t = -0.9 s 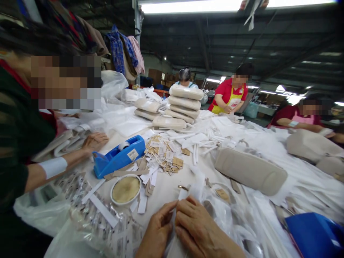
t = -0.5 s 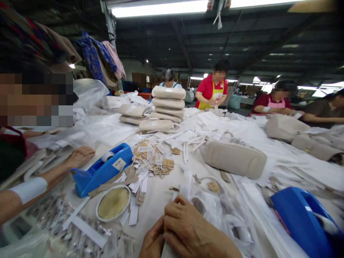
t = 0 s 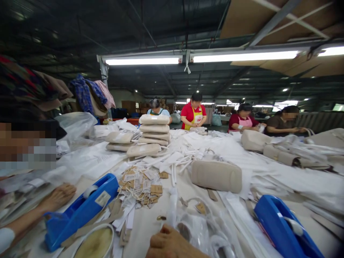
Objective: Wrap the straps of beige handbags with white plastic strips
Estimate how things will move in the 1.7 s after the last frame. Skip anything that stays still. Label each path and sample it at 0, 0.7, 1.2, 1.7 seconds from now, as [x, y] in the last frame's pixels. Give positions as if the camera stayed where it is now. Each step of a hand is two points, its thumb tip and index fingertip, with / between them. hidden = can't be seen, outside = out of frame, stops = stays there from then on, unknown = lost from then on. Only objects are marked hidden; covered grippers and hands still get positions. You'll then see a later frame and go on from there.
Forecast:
beige handbag with white band: [196, 245] outside outside outside
right hand: outside [270, 219]/[256, 208] outside outside

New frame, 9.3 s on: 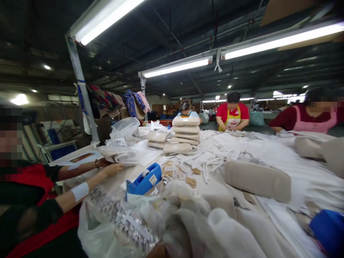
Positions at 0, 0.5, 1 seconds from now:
beige handbag with white band: hidden [216, 225] [192, 174]

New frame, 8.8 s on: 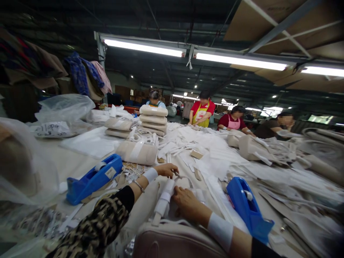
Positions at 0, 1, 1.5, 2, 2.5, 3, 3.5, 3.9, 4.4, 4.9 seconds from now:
brown hang tag with string: hidden hidden hidden [158, 157] [190, 160] [207, 169] [220, 176] [234, 180] [236, 185] [233, 200]
left hand: [177, 177]/[177, 176] [158, 170]/[157, 167] [157, 171]/[156, 167] [158, 157]/[156, 159] [187, 161]/[185, 159] [202, 173]/[197, 172] [210, 180]/[209, 174] [214, 179]/[209, 174] [215, 176]/[205, 175] [249, 168]/[234, 169]
right hand: [176, 217]/[174, 203] [178, 217]/[174, 203] [178, 217]/[174, 202] [181, 189]/[177, 187] [191, 163]/[190, 161] [209, 169]/[210, 170] [221, 177]/[220, 177] [237, 183]/[233, 184] [237, 186]/[232, 186] [233, 205]/[225, 194]

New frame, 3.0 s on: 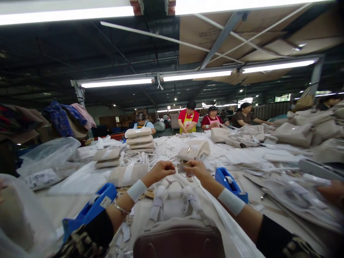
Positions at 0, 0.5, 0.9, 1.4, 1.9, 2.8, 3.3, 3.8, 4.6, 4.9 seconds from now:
beige handbag with wrapped straps: [178, 233] [178, 233] [178, 233] [178, 233] [178, 233] [178, 233] [178, 231] [177, 227] [182, 218] [182, 218]
brown hang tag with string: [181, 168] [189, 170] [197, 170] [201, 173] [196, 184] [199, 179] hidden hidden [186, 174] [186, 178]
left hand: [177, 172]/[175, 173] [181, 175]/[181, 171] [183, 173]/[182, 171] [184, 171]/[180, 173] [199, 157]/[194, 161] [180, 164]/[180, 163] [181, 184]/[180, 185] [181, 186]/[180, 186] [179, 178]/[176, 176] [177, 175]/[173, 174]
right hand: [182, 168]/[185, 169] [191, 170]/[193, 171] [201, 171]/[202, 173] [204, 174]/[204, 176] [201, 188]/[199, 183] [191, 165]/[191, 169] [179, 178]/[180, 178] [178, 180]/[178, 182] [184, 176]/[184, 173] [183, 176]/[185, 180]

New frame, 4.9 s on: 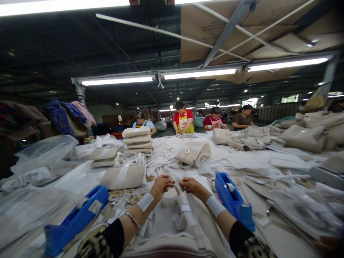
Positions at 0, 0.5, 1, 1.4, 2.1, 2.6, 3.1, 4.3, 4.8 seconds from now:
beige handbag with wrapped straps: [172, 238] [172, 238] [172, 238] [172, 238] [172, 238] [172, 238] [159, 250] [130, 240] [132, 237]
brown hang tag with string: [183, 183] [178, 184] [177, 186] [176, 184] [188, 184] [186, 183] [186, 183] hidden hidden
left hand: [173, 180]/[169, 178] [172, 177]/[167, 176] [172, 178]/[169, 174] [171, 185]/[175, 182] [177, 190]/[180, 190] [165, 183]/[168, 178] outside/[131, 232] [147, 254]/[139, 218] [145, 254]/[137, 232]
right hand: [179, 181]/[181, 186] [176, 179]/[179, 184] [174, 184]/[177, 186] [174, 183]/[176, 185] [185, 185]/[185, 190] [197, 190]/[198, 191] [204, 256]/[207, 227] [158, 220]/[154, 223] [158, 221]/[151, 232]

